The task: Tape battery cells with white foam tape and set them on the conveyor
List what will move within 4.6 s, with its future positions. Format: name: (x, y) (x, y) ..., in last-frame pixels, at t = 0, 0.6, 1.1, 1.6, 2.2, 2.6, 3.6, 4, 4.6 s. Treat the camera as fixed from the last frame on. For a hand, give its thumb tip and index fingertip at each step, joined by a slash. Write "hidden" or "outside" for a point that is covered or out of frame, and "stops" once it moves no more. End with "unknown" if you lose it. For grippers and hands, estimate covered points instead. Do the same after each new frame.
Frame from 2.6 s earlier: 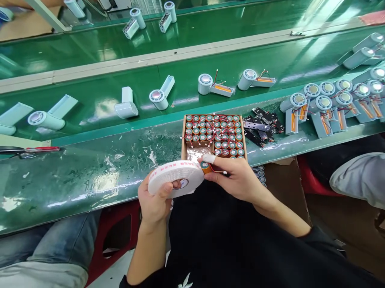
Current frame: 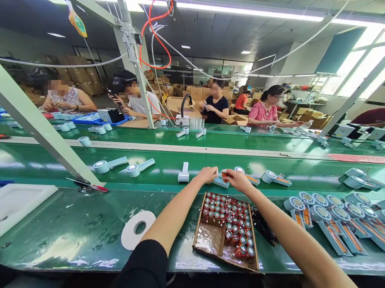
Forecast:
white foam tape roll: (138, 230) (138, 230) (147, 230) (160, 221) (176, 210) (187, 219) (214, 233) (211, 233) (185, 234)
orange battery cell: (226, 176) (223, 172) (245, 166) stops
orange battery cell: hidden hidden hidden hidden (251, 240) (252, 237) (245, 220) (254, 220) (281, 230)
light blue fan housing: (220, 182) (221, 173) (245, 172) stops
left hand: (219, 177)/(216, 174) (221, 171)/(219, 166) (145, 255)/(147, 239) unknown

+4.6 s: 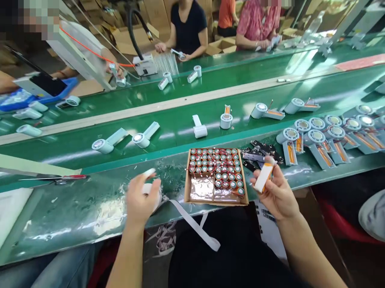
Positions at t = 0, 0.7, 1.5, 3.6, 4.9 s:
white foam tape roll: (171, 199) (140, 209) (140, 209) (151, 187) (191, 199)
orange battery cell: (264, 177) (266, 180) (206, 134) (239, 122) (239, 122)
orange battery cell: hidden hidden hidden (240, 193) (229, 182)
light blue fan housing: (199, 127) (195, 135) (202, 138) (230, 122) (230, 122)
right hand: (266, 179)/(266, 159) (272, 183)/(272, 168) (206, 138)/(200, 131) (237, 205)/(245, 199) (229, 185)/(242, 166)

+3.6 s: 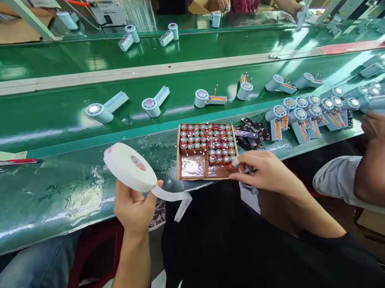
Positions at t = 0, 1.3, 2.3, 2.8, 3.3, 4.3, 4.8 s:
white foam tape roll: (131, 166) (191, 171) hidden hidden hidden (125, 199) (164, 172)
orange battery cell: (233, 167) (224, 155) (265, 153) (223, 109) (196, 112) (237, 95) (237, 95)
light blue fan housing: (155, 102) (155, 102) (189, 111) (195, 114) (191, 109) (230, 97) (230, 97)
left hand: (160, 180)/(146, 168) (203, 186)/(196, 176) (185, 112)/(182, 107) (192, 116)/(188, 114) (197, 106)/(194, 101) (142, 200)/(141, 196) (171, 186)/(165, 180)
right hand: (229, 179)/(236, 173) (226, 158)/(239, 138) (274, 152)/(269, 145) (223, 110)/(226, 103) (198, 117)/(197, 114) (193, 143)/(186, 130) (201, 230)/(198, 224)

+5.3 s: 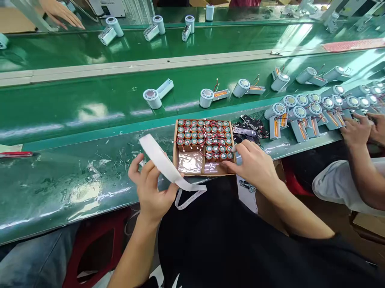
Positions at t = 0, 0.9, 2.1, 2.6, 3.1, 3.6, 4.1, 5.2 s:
white foam tape roll: (159, 158) (192, 165) (126, 161) (68, 194) (68, 194) (68, 194) (68, 194) (125, 156)
orange battery cell: (230, 164) (225, 162) (282, 130) (242, 111) (212, 98) (197, 105) (194, 96) (209, 84)
light blue fan housing: (157, 94) (157, 94) (157, 94) (189, 110) (193, 112) (195, 111) (189, 98) (203, 95)
left hand: (179, 173)/(170, 165) (173, 181)/(188, 175) (137, 155)/(136, 149) (173, 101)/(169, 95) (191, 112)/(188, 109) (195, 105)/(191, 101) (187, 92)/(182, 94) (142, 170)/(131, 158)
right hand: (226, 159)/(234, 155) (220, 171)/(215, 138) (276, 134)/(279, 119) unknown

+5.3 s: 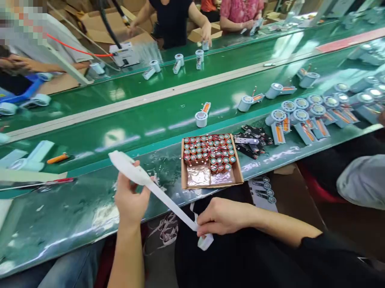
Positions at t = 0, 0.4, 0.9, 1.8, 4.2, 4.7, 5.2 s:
white foam tape roll: (129, 168) (147, 168) (152, 167) (182, 164) (139, 194) stops
orange battery cell: hidden (229, 164) (234, 162) (210, 161) hidden (183, 116) (182, 127)
orange battery cell: hidden hidden (234, 186) (222, 178) stops
light blue fan housing: hidden hidden (60, 152) (60, 152) (175, 137) (174, 127) (178, 130)
left hand: (154, 179)/(141, 167) (168, 176)/(156, 164) (165, 181)/(157, 170) (174, 183)/(185, 172) (171, 135)/(170, 134) (201, 119)/(199, 116) (179, 122)/(178, 123)
right hand: (200, 238)/(204, 238) (226, 171)/(234, 169) (226, 165)/(228, 156) (221, 160)/(212, 154) unknown

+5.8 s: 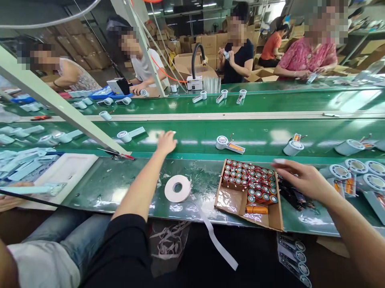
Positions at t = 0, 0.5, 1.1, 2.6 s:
orange battery cell: hidden hidden (240, 181) (277, 196)
right hand: (276, 170)/(270, 162) (272, 201)/(265, 196) (247, 205)/(243, 184) (280, 207)/(274, 191)

